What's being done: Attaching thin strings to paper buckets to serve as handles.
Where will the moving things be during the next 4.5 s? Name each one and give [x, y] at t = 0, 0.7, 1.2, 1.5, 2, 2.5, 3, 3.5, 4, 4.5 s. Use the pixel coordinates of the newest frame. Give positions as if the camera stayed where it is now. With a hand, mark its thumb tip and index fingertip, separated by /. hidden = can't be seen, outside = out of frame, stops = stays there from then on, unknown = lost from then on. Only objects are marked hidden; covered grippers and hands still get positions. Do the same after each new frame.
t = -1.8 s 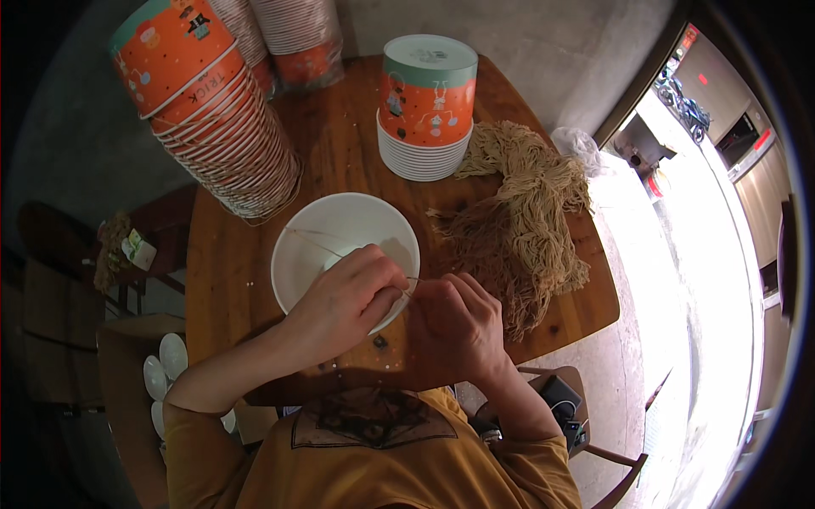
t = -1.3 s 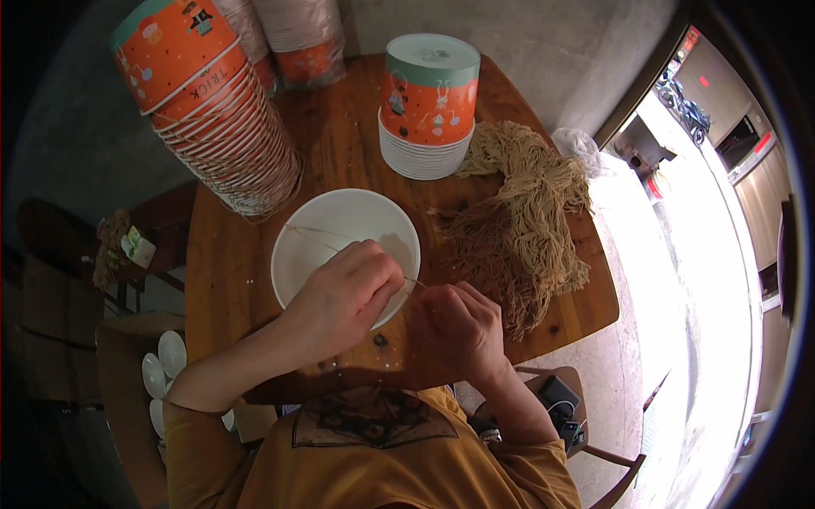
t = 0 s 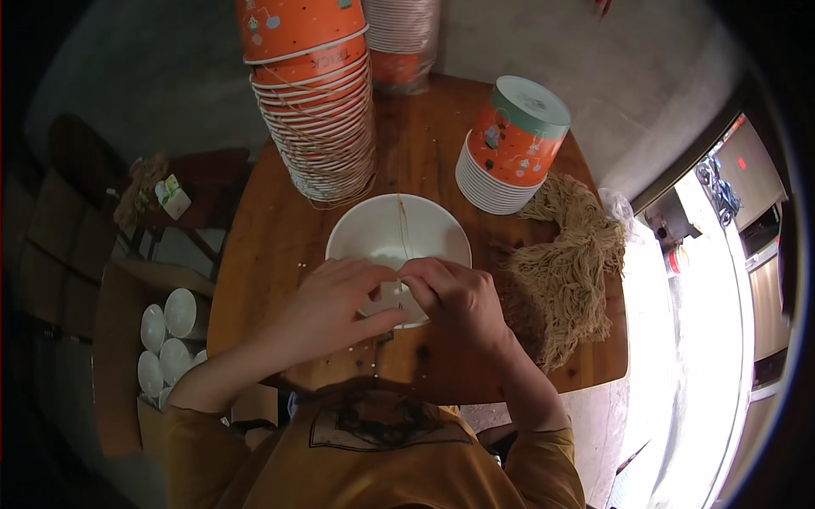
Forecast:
orange Halloween paper bucket: [399, 255] [396, 257] [394, 256] [394, 255] [399, 262] [394, 261] outside outside stops
orange Halloween paper bucket: [520, 132] [520, 132] [520, 132] [520, 132] [520, 132] [520, 132] [520, 132] [520, 132] [517, 128] [546, 71]
thin twine string: [405, 244] [408, 234] [404, 232] [409, 235] [399, 264] [430, 249] [399, 143] [370, 60] hidden hidden
left hand: [389, 307]/[386, 293] [396, 334]/[391, 306] [386, 314]/[386, 297] [381, 301]/[390, 295] [370, 328]/[377, 319] [336, 306]/[356, 297] [103, 202]/[106, 177] [224, 228]/[232, 220] [407, 241]/[417, 224] [467, 203]/[472, 172]
right hand: [414, 284]/[412, 276] [412, 266]/[416, 260] [410, 259]/[416, 254] [406, 261]/[411, 256] [410, 254]/[414, 254] [440, 294]/[442, 275] outside/[306, 6] [381, 65]/[379, 73] [538, 113]/[544, 101] [600, 74]/[601, 62]

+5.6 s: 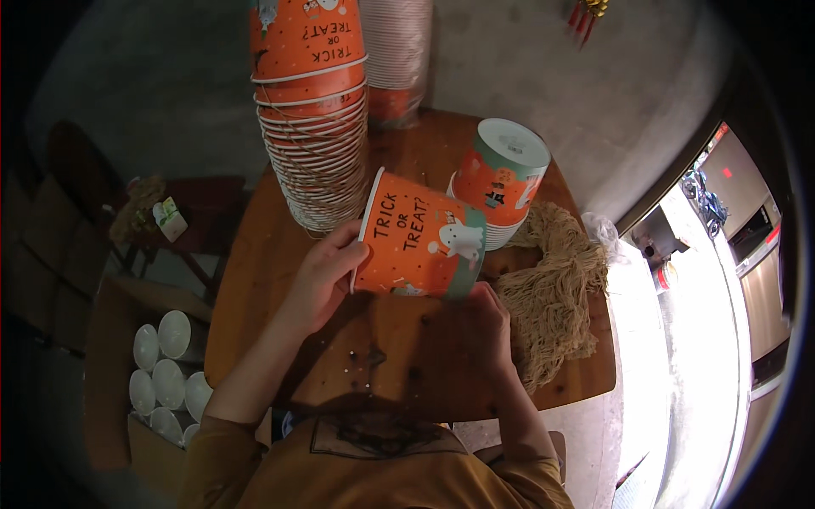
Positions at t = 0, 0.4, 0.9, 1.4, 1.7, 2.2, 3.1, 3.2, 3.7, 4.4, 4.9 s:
orange Halloween paper bucket: [419, 237] [406, 253] [398, 263] [395, 257] [400, 254] [405, 263] [402, 249] [402, 249] [402, 249] [407, 247] [394, 259]
thin twine string: hidden hidden hidden hidden hidden hidden [497, 313] [494, 315] [491, 326] [501, 313] [493, 296]
left hand: [362, 246]/[380, 230] [350, 247]/[375, 234] [366, 277]/[376, 264] [401, 301]/[411, 291] [404, 296]/[415, 287] [410, 319]/[413, 307] [410, 337]/[416, 324] [410, 337]/[415, 321] [406, 349]/[403, 338] [425, 289]/[420, 275] [397, 291]/[412, 267]
right hand: [457, 305]/[454, 296] [446, 314]/[447, 305] [442, 312]/[444, 313] [434, 319]/[439, 297] [426, 321]/[423, 287] [498, 277]/[501, 274] [436, 340]/[441, 333] [433, 341]/[438, 335] [422, 351]/[426, 343] [442, 318]/[450, 313] [419, 294]/[437, 286]

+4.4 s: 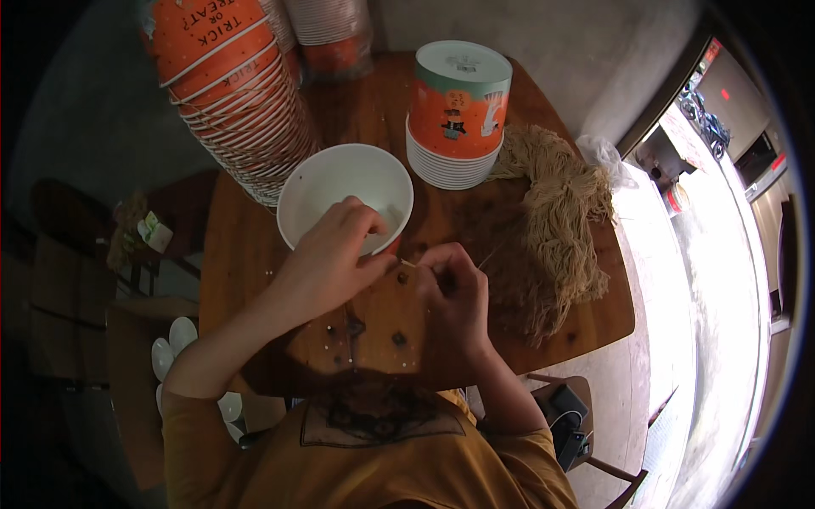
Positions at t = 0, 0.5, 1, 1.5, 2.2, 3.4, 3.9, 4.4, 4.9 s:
orange Halloween paper bucket: [346, 206] [330, 224] [326, 226] [326, 225] [308, 229] [304, 250] [314, 249] stops
thin twine string: [481, 262] [465, 244] [459, 244] [459, 248] [450, 245] [364, 238] [391, 244] [359, 281] [403, 258]
left hand: [382, 248]/[371, 234] [343, 258]/[360, 227] [343, 268]/[359, 236] [362, 246]/[373, 242] [342, 249]/[342, 243] [368, 274]/[378, 274] [379, 262]/[386, 269] [380, 259]/[386, 257] [376, 275]/[381, 254]
right hand: [413, 277]/[420, 270] [380, 255]/[395, 243] [382, 248]/[390, 245] [380, 252]/[392, 245] [361, 261]/[364, 255] [364, 215]/[355, 213] [390, 274]/[395, 260] [378, 289]/[383, 281] [403, 272]/[410, 254]

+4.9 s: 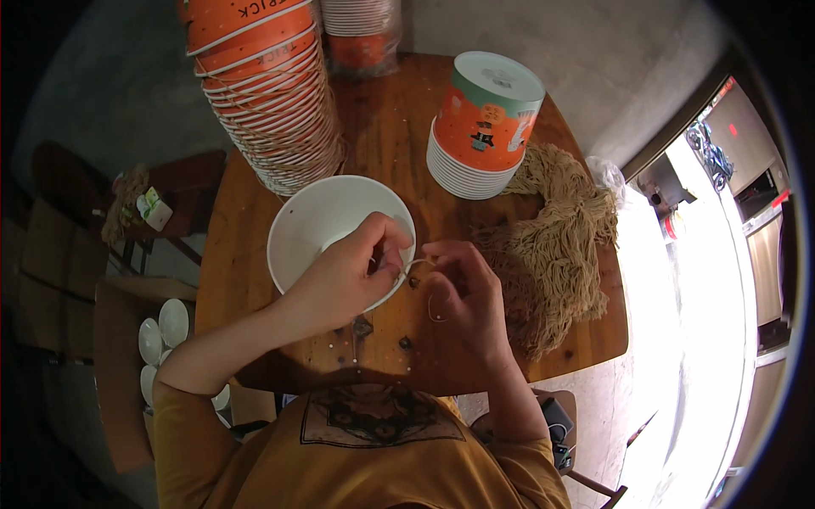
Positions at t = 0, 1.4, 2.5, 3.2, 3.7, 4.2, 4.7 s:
thin twine string: [425, 263] [406, 276] [407, 262] [434, 310] [420, 269] [435, 290] [434, 294]
left hand: [397, 277]/[404, 256] [401, 275]/[398, 266] [396, 267]/[404, 232] [403, 264]/[408, 219] [401, 269]/[406, 222] stops
right hand: [424, 276]/[432, 260] [414, 277]/[421, 278] [412, 268]/[424, 264] [428, 278]/[425, 264] [424, 269]/[424, 259] [428, 264]/[428, 260] [424, 263]/[422, 264]

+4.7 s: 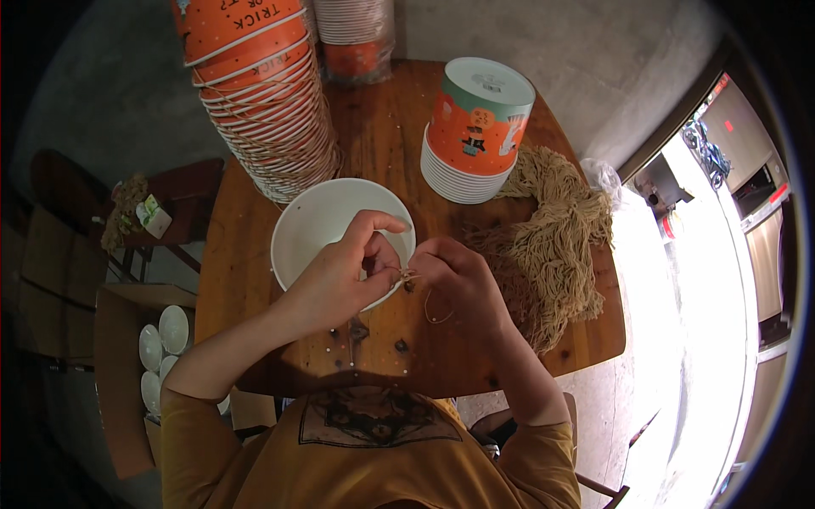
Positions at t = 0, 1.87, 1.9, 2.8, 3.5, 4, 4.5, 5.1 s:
orange Halloween paper bucket: [344, 247] [345, 243] [346, 243] [378, 256] [371, 257] [364, 254] [359, 251] [342, 258]
thin twine string: [427, 298] [407, 287] [407, 287] hidden [348, 246] [347, 282] [357, 255] [401, 227]
left hand: [393, 275]/[398, 231] [385, 277]/[382, 270] [384, 275]/[381, 269] [335, 320]/[342, 310] [338, 292]/[333, 290] [333, 321]/[336, 301] [319, 314]/[324, 306] [403, 297]/[408, 262]
right hand: [417, 267]/[415, 268] [417, 295]/[422, 284] [416, 295]/[421, 284] [390, 273]/[391, 269] [367, 259]/[375, 252] [376, 247]/[388, 243] [391, 231]/[391, 229] [455, 196]/[437, 198]

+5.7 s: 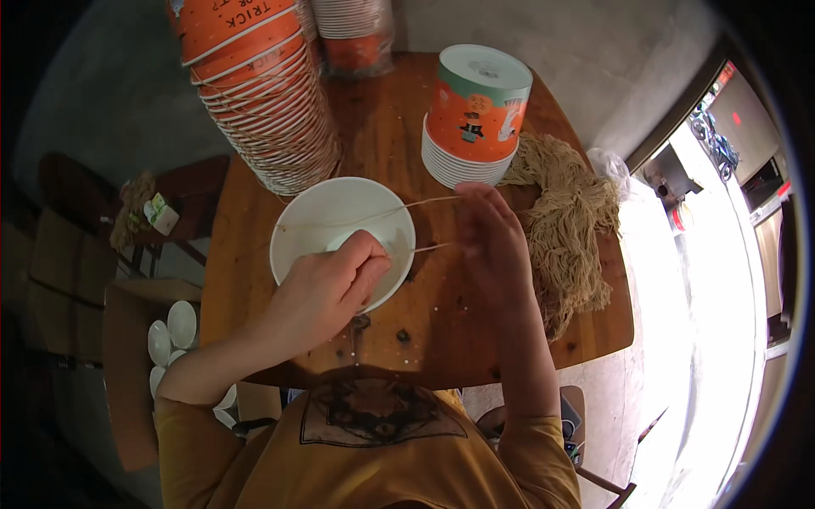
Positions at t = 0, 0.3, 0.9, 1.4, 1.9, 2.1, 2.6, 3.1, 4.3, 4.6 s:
orange Halloween paper bucket: [343, 246] [339, 248] [330, 237] [312, 238] [311, 238] [311, 239] [317, 242] [333, 250] [345, 248] [348, 249]
thin twine string: [414, 204] [397, 211] [393, 205] [368, 195] [368, 196] [370, 195] [374, 201] [400, 219] [423, 245] [414, 270]
left hand: [383, 268]/[375, 270] [418, 260]/[393, 252] [376, 288]/[375, 256] [338, 280]/[353, 241] [339, 279]/[355, 242] [340, 280]/[356, 242] [357, 268]/[366, 262] [377, 251]/[373, 252] [420, 264]/[419, 272] [416, 257]/[418, 262]
right hand: [470, 193]/[459, 192] [434, 247]/[424, 230] [420, 263]/[427, 261] [375, 266]/[387, 260] [372, 265]/[385, 260] [371, 266]/[384, 259] [378, 271]/[388, 265] [422, 270]/[423, 259] [438, 271]/[440, 258] [423, 283]/[425, 282]

